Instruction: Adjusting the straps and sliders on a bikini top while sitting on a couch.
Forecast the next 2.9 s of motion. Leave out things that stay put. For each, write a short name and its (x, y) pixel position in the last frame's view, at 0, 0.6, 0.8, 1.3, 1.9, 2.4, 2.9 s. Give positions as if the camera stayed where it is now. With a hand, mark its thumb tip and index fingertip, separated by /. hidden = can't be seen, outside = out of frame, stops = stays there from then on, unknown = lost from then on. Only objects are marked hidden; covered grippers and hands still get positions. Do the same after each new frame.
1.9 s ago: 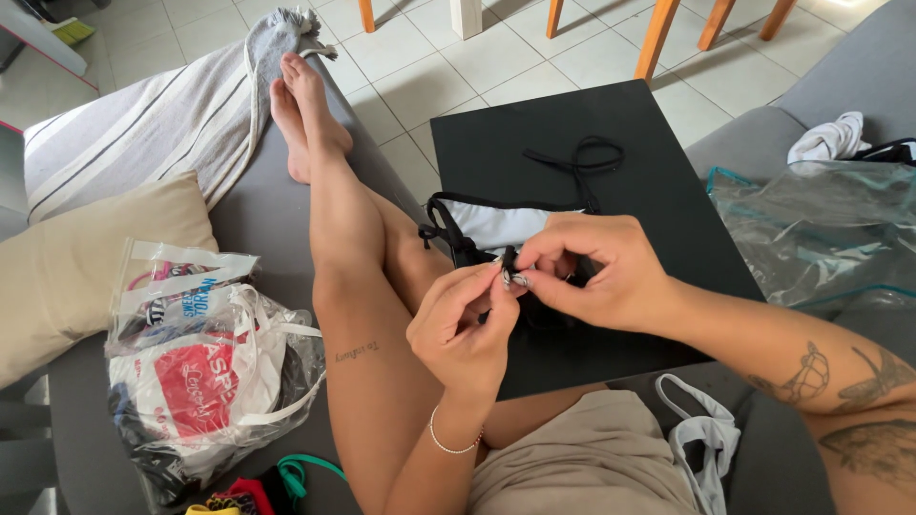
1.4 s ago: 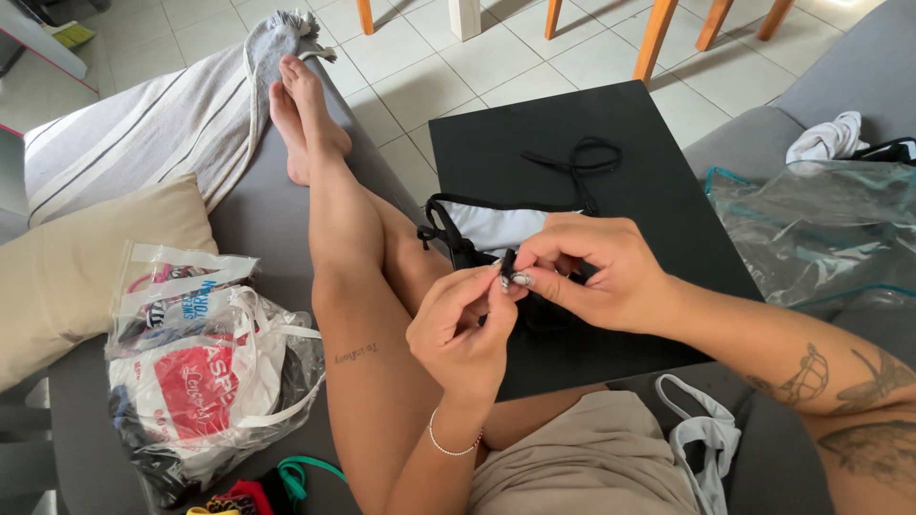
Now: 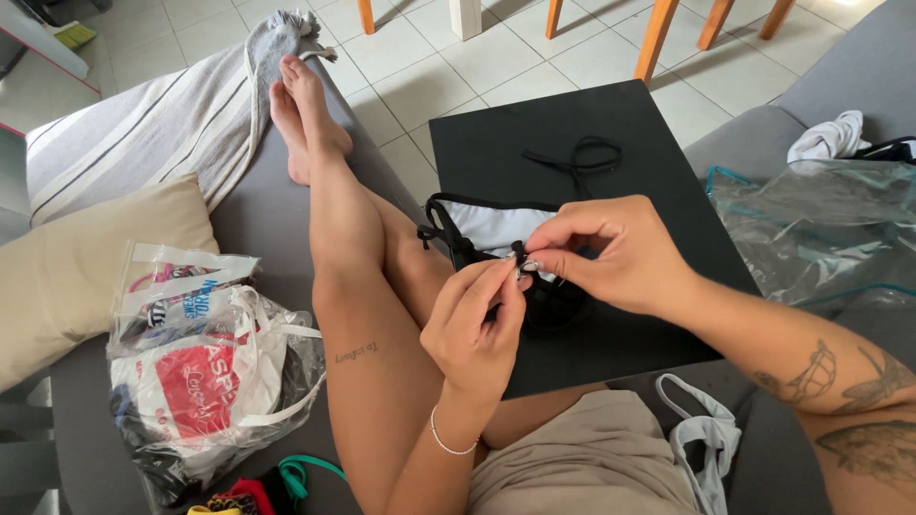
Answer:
black bikini piece with white lining and strings: (510, 252) (510, 251) (509, 251) (508, 249) (506, 249) (522, 258) (515, 274)
left hand: (506, 269)/(506, 258) (511, 270)/(514, 258) (513, 271)/(516, 264) (509, 270)/(514, 267) (508, 273)/(507, 266) (520, 257)/(496, 234) (546, 420)/(554, 403)
right hand: (532, 256)/(530, 251) (528, 274)/(525, 263) (533, 273)/(535, 273) (525, 266)/(528, 264) (534, 273)/(548, 269) (565, 225)/(577, 218) outside

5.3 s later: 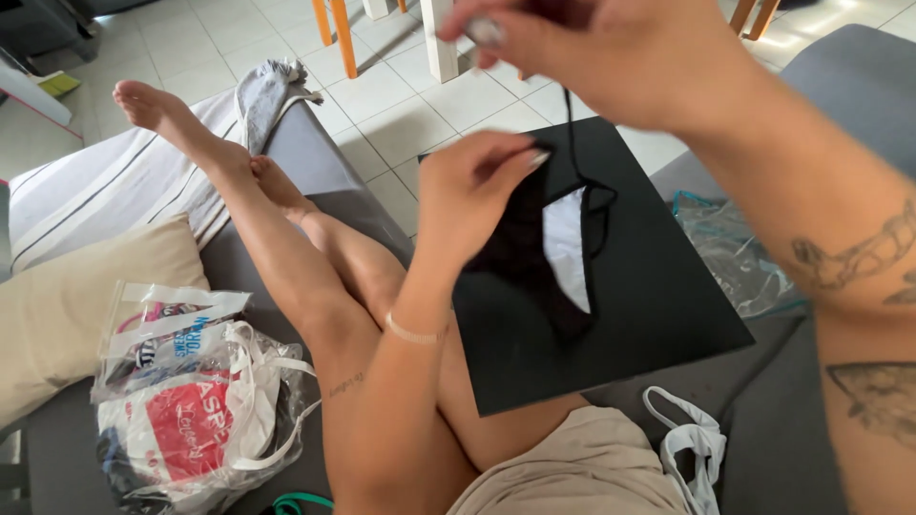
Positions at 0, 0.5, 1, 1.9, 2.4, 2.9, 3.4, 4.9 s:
black bikini piece with white lining and strings: (538, 246) (538, 234) (551, 248) (544, 283) (511, 267) (498, 280) (501, 282) (513, 272)
left hand: (531, 158)/(533, 157) (552, 119)/(555, 121) (574, 161)/(579, 165) (532, 254)/(549, 252) (501, 293)/(503, 282) (487, 315)/(502, 328) (484, 316)/(493, 332) (490, 307)/(501, 304)

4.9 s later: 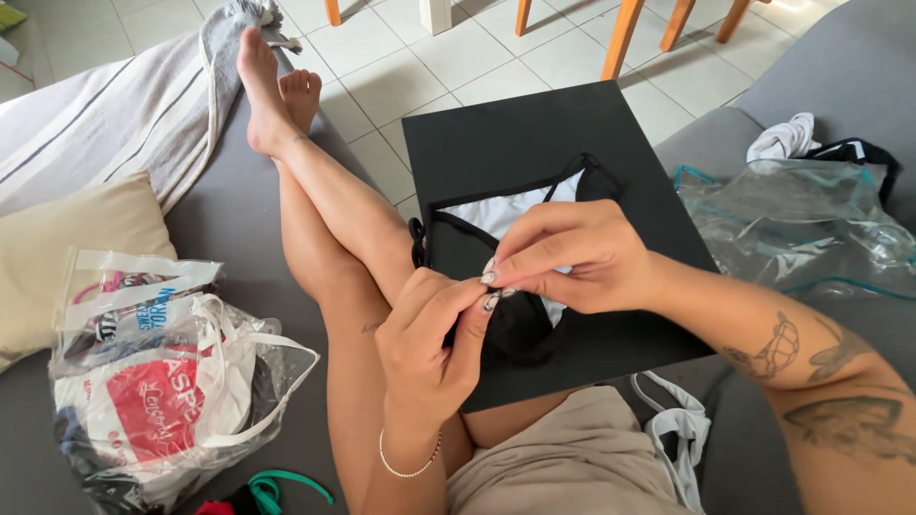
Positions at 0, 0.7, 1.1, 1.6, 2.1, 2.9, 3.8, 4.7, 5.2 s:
left hand: (481, 294)/(493, 290) (479, 285)/(481, 282) (476, 286)/(478, 282) (479, 290)/(481, 279) (479, 283)/(478, 280) (477, 264)/(468, 251) (470, 262)/(476, 255) (462, 276)/(471, 282) (481, 292)/(483, 286)
right hand: (509, 275)/(497, 279) (501, 273)/(495, 270) (500, 276)/(496, 274) (501, 265)/(492, 265) (497, 271)/(489, 265) (493, 256)/(491, 250) (494, 246)/(490, 252) (490, 280)/(482, 268) (494, 278)/(492, 283)

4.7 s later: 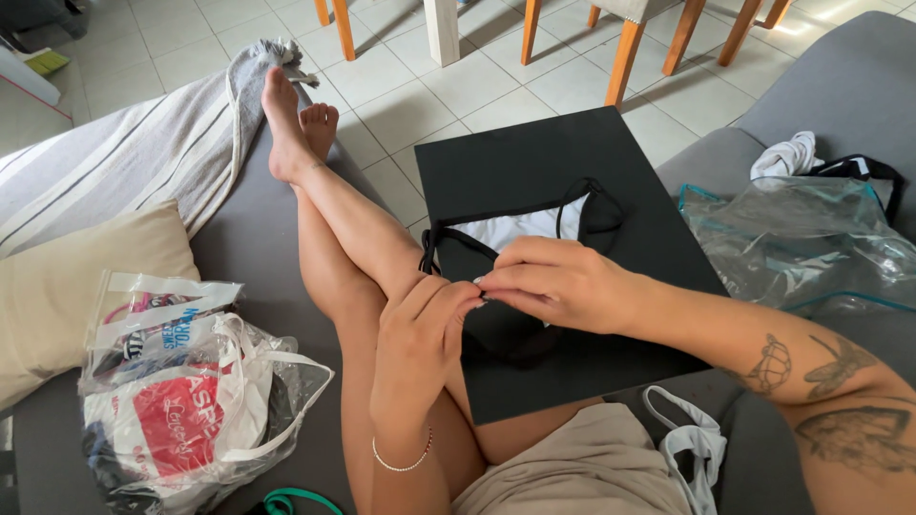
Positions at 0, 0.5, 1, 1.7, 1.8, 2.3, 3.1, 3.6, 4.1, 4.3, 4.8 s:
left hand: (466, 290)/(475, 296) (484, 305)/(486, 299) (480, 305)/(487, 300) (483, 309)/(488, 304) (483, 306)/(487, 303) (510, 328)/(482, 311) (492, 317)/(472, 314) (494, 310)/(469, 313) (493, 308)/(490, 291) (492, 303)/(482, 280) (495, 307)/(481, 292)
right hand: (492, 293)/(485, 282) (496, 291)/(494, 295) (499, 291)/(492, 293) (506, 296)/(506, 296) (504, 293)/(506, 293) (505, 279)/(508, 281) (503, 295)/(506, 302) (504, 283)/(509, 296) (504, 274)/(510, 298) (507, 275)/(507, 295) (507, 293)/(506, 305)

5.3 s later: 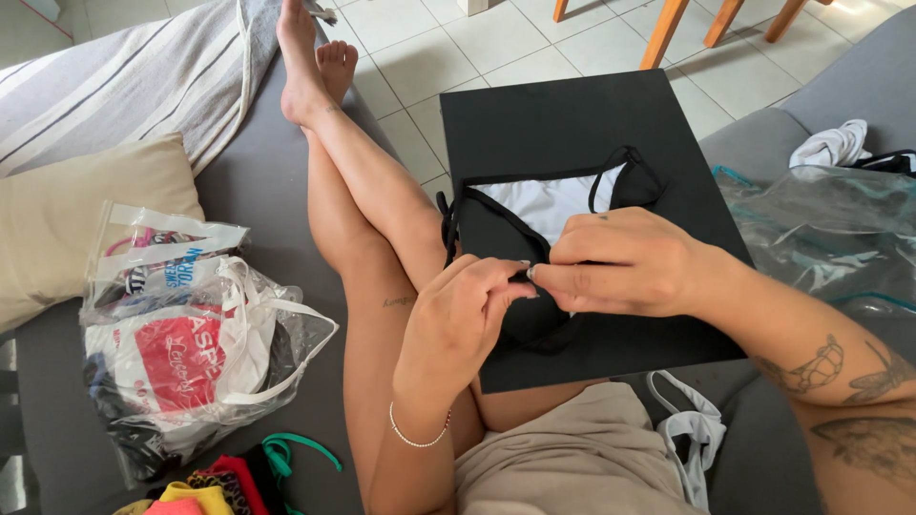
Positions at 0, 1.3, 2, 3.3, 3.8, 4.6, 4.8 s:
left hand: (528, 287)/(514, 270) (525, 281)/(476, 323) (532, 280)/(516, 261) (532, 267)/(512, 256) (525, 249)/(484, 258) (522, 237)/(507, 226) (512, 240)/(503, 226)
right hand: (547, 268)/(548, 284) (547, 259)/(548, 271) (541, 258)/(540, 263) (538, 250)/(534, 252) (535, 239)/(528, 245) (540, 228)/(536, 221) (540, 231)/(534, 225)

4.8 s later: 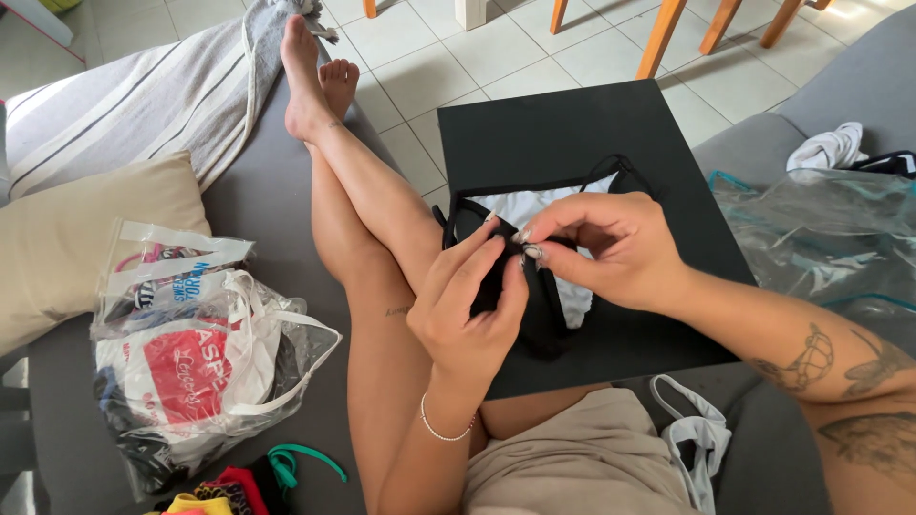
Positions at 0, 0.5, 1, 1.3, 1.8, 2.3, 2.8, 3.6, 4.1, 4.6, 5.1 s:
left hand: (511, 250)/(501, 237) (502, 259)/(502, 246) (505, 256)/(511, 243) (509, 255)/(517, 242) (515, 252)/(515, 237) (522, 254)/(523, 240) (511, 251)/(512, 241) (505, 253)/(506, 241) (511, 253)/(509, 241) (517, 252)/(528, 249) (524, 257)/(529, 245)
right hand: (538, 241)/(533, 235) (537, 244)/(529, 241) (534, 257)/(530, 255) (538, 256)/(534, 242) (533, 255)/(547, 234) (538, 254)/(554, 227) (533, 246)/(527, 233) (536, 245)/(537, 216) (542, 257)/(544, 208) (549, 266)/(543, 203) (549, 246)/(589, 206)

